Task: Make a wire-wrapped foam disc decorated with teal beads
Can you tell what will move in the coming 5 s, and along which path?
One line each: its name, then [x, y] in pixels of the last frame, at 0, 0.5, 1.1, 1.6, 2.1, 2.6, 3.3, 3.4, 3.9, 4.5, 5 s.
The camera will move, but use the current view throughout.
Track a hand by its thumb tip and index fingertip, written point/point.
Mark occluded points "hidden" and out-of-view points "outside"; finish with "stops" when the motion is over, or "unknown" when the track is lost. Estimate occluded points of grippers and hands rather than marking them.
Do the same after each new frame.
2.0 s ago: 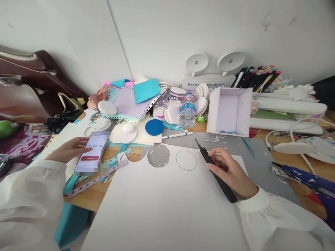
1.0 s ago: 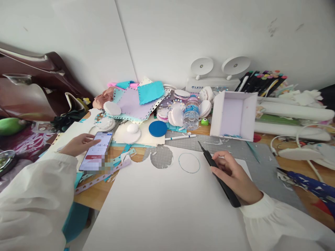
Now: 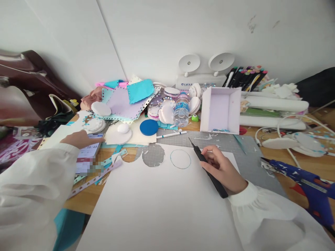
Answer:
black craft knife: [209, 169] [209, 170] [208, 170] [208, 169] [219, 162] [246, 160] [221, 150] [224, 150] [205, 133] [207, 131] [209, 133]
right hand: [201, 162]/[202, 155] [201, 162]/[202, 156] [201, 162]/[203, 156] [201, 161]/[202, 156] [214, 153]/[214, 145] [245, 145]/[223, 139] [203, 145]/[199, 138] [201, 147]/[198, 145] [186, 137]/[185, 137] [185, 138]/[186, 141] [183, 140]/[186, 143]

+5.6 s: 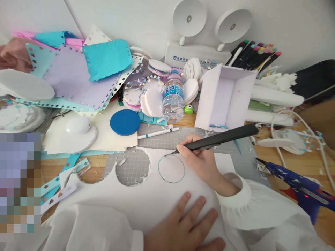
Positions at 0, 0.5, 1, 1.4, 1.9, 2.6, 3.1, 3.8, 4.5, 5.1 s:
black craft knife: [214, 140] [219, 141] [257, 161] [244, 183] [239, 184] [259, 200] [252, 202] [249, 213] [247, 213] [233, 216]
right hand: [178, 146]/[184, 152] [184, 144]/[190, 152] [211, 150]/[205, 145] [200, 162]/[203, 158] [195, 166]/[194, 161] [204, 171]/[203, 168] [203, 173]/[202, 170] [199, 173]/[199, 177] [204, 180]/[203, 178] [196, 182]/[200, 189]

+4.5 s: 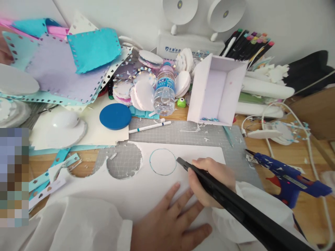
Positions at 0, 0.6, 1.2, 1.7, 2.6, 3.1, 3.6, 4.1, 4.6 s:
black craft knife: [228, 199] [216, 203] [235, 186] [232, 193] [226, 175] [222, 166] [222, 159] [223, 152] [222, 151]
right hand: [191, 171]/[190, 169] [184, 173]/[188, 180] [189, 173]/[190, 169] [186, 186]/[177, 179] [185, 178]/[178, 177] [186, 174]/[181, 173] unknown

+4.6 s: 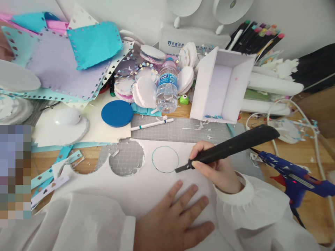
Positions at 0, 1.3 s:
black craft knife: [226, 149] [221, 138]
right hand: [190, 161]/[193, 160] [191, 152]/[198, 148]

